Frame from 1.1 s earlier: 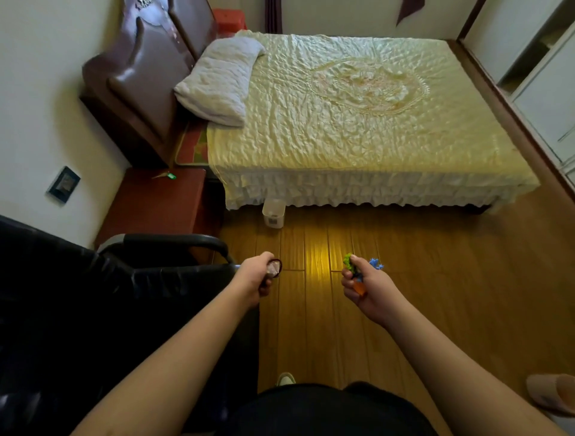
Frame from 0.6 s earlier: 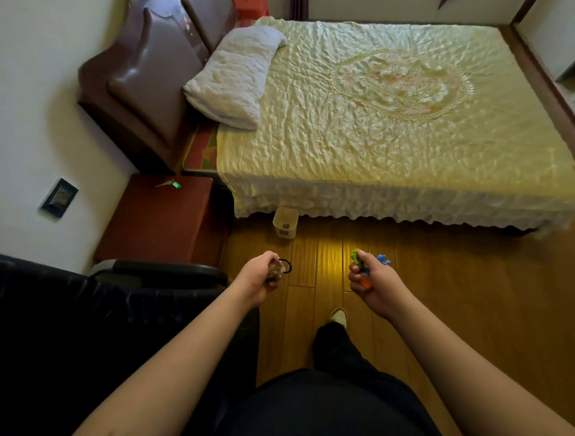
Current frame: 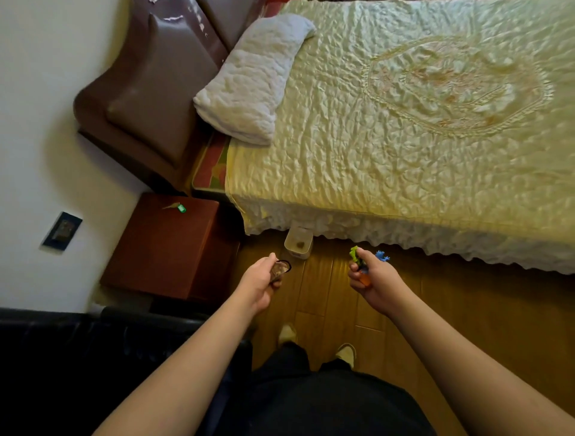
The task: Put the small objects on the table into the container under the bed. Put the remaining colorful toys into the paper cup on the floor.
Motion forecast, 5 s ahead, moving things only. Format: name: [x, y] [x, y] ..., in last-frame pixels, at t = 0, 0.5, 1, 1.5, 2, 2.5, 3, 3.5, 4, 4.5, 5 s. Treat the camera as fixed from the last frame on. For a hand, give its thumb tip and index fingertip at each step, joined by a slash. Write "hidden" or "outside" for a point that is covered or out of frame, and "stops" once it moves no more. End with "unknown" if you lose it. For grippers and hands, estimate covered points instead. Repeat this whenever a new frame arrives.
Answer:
black hair tie and small trinkets bunch: [279, 270] [282, 242] [288, 247] [291, 253] [297, 246] [297, 246] [297, 246] [297, 246] hidden hidden hidden
bunch of colorful plastic toys: [364, 264] [340, 214] [331, 211] [329, 232] [334, 233] [338, 225] [381, 226] [512, 321] outside outside outside
left hand: [274, 257]/[281, 265] [273, 214]/[279, 219] [286, 221]/[288, 224] [292, 235]/[294, 237] [292, 230]/[293, 235] [308, 225]/[310, 227] [336, 219]/[341, 218] [453, 277]/[473, 269] outside outside outside
right hand: [354, 251]/[351, 257] [335, 205]/[332, 209] [326, 205]/[323, 209] [324, 227]/[321, 231] [330, 228]/[327, 233] [334, 219]/[329, 224] [378, 218]/[372, 224] [515, 312]/[500, 313] outside outside outside

